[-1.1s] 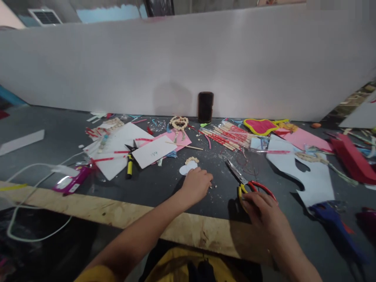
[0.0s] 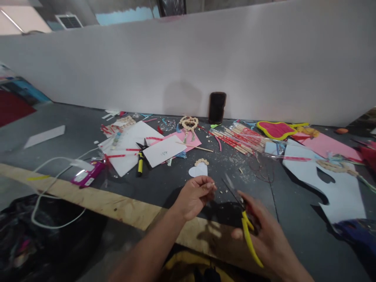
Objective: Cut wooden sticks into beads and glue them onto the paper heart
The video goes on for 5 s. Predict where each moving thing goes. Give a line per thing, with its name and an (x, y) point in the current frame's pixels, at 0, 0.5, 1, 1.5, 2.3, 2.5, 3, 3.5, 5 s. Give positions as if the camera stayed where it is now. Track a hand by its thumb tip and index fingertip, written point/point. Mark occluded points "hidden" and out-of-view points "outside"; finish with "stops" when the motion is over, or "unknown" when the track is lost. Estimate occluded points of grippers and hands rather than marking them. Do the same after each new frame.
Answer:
scissors with yellow and red handles: (243, 211) (232, 209) (232, 210) (259, 206) (251, 209) (250, 209) (253, 211) (252, 212) (251, 215)
left hand: (214, 185)/(211, 184) (218, 190)/(214, 189) (219, 195)/(216, 191) (211, 187)/(212, 189) (205, 196)/(207, 192) (203, 199)/(206, 194) (216, 192)/(220, 193) (225, 195)/(226, 192) (224, 187)/(221, 186)
right hand: (234, 225)/(237, 194) (231, 220)/(231, 194) (234, 219)/(231, 194) (249, 208)/(254, 194) (246, 214)/(251, 199) (247, 214)/(252, 198) (250, 215)/(255, 199) (251, 216)/(255, 200) (245, 222)/(251, 203)

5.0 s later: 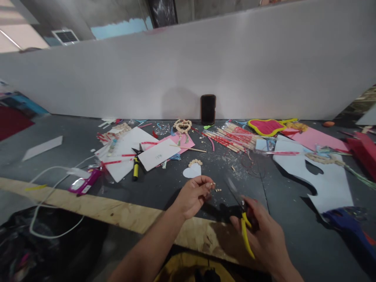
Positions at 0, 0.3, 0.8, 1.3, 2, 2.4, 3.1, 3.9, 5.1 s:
scissors with yellow and red handles: (243, 210) (232, 210) (233, 213) (277, 208) (271, 212) (268, 212) (266, 212) hidden (227, 213)
short wooden stick: (233, 168) (233, 168) (233, 168) (233, 168) (233, 168) (233, 168) (233, 168) hidden (208, 196)
left hand: (213, 184)/(211, 184) (215, 191)/(210, 181) (216, 192)/(212, 183) (214, 185)/(218, 186) (214, 193)/(215, 186) (217, 188)/(220, 186) (205, 188)/(212, 185) (233, 169)/(235, 170) (207, 193)/(207, 196)
right hand: (236, 217)/(241, 198) (229, 220)/(232, 199) (230, 217)/(231, 201) (263, 206)/(265, 196) (259, 209)/(261, 197) (257, 210)/(259, 199) (255, 210)/(259, 198) (256, 208)/(260, 198) (226, 225)/(225, 200)

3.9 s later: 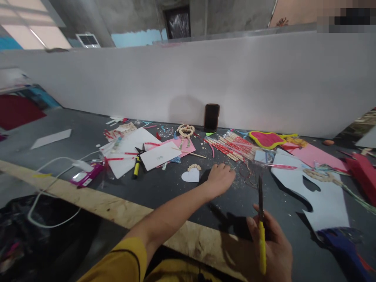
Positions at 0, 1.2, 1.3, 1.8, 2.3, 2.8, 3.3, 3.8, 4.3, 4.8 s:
scissors with yellow and red handles: hidden (221, 220) (220, 221) (223, 225) (231, 222) (223, 223) (229, 226) (220, 224) (222, 227) (223, 226)
short wooden stick: hidden (203, 201) (203, 201) (208, 205) (208, 201) (208, 205) (203, 201) (201, 204) (204, 203) (202, 209)
left hand: (230, 177)/(232, 179) (203, 198)/(203, 201) (203, 198)/(203, 203) (206, 202)/(206, 204) (204, 203)/(205, 204) (205, 205)/(203, 205) (201, 199)/(200, 197) (203, 202)/(204, 206) (204, 204)/(207, 205) (202, 208)/(209, 211)
right hand: (249, 217)/(255, 208) (219, 232)/(220, 207) (216, 233)/(218, 207) (217, 232)/(216, 211) (221, 235)/(225, 207) (220, 228)/(221, 208) (223, 234)/(226, 211) (215, 238)/(218, 209) (219, 228)/(217, 212) (216, 240)/(219, 209)

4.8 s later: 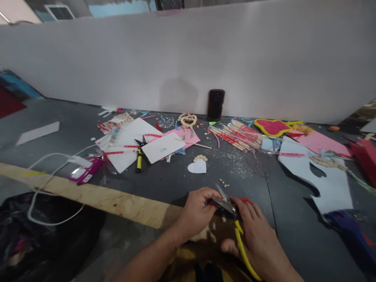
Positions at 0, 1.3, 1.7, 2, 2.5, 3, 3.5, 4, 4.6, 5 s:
left hand: (216, 200)/(223, 202) (221, 202)/(227, 206) (224, 201)/(225, 202) (221, 199)/(225, 197) (219, 199)/(226, 201) (224, 199)/(227, 200) (220, 199)/(227, 200) (225, 203)/(227, 205) (218, 201)/(226, 203) (223, 201)/(226, 205)
right hand: (230, 228)/(231, 199) (230, 223)/(231, 197) (235, 215)/(231, 200) (233, 214)/(232, 197) (230, 222)/(232, 195) (236, 213)/(232, 199) (235, 220)/(232, 195) (235, 217)/(231, 202) (233, 225)/(233, 196) (232, 219)/(231, 198)

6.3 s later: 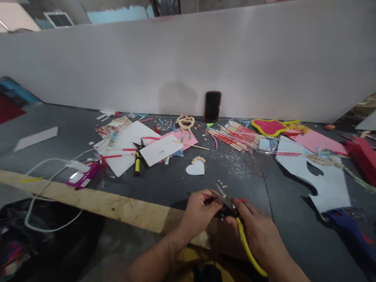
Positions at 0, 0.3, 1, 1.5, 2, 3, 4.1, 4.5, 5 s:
left hand: (224, 199)/(225, 202) (220, 200)/(226, 203) (222, 201)/(226, 202) (222, 203)/(227, 206) (222, 201)/(224, 205) (223, 201)/(222, 207) (220, 199)/(224, 204) (224, 205)/(223, 210) (225, 209)/(224, 207)
right hand: (233, 215)/(230, 200) (232, 222)/(231, 196) (233, 215)/(231, 202) (230, 224)/(231, 198) (231, 215)/(230, 203) (230, 217)/(229, 204) (231, 215)/(228, 205) (230, 223)/(229, 199) (231, 220)/(229, 204)

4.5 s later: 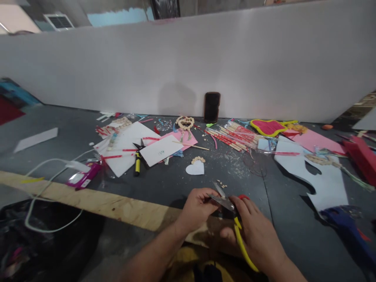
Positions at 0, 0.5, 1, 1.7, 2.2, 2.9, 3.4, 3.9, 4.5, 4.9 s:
scissors with yellow and red handles: (235, 213) (236, 218) (237, 215) (234, 212) (232, 212) (240, 209) (259, 185) stops
short wooden stick: (211, 197) (213, 201) (215, 203) (213, 197) (211, 197) (212, 181) (220, 193) (229, 206) (220, 199) (217, 197)
left hand: (223, 204)/(222, 209) (225, 208)/(223, 206) (224, 203)/(224, 204) (220, 198)/(223, 203) (221, 198)/(221, 204) (211, 183)/(213, 189) (217, 195)/(218, 196) (228, 208)/(229, 208) (219, 200)/(218, 203) (219, 198)/(216, 201)
right hand: (229, 222)/(228, 198) (230, 218)/(228, 204) (231, 215)/(229, 202) (227, 219)/(228, 195) (228, 213)/(228, 202) (236, 216)/(236, 187) (261, 192)/(265, 180) (235, 206)/(231, 213) (258, 199)/(265, 185) (261, 195)/(267, 183)

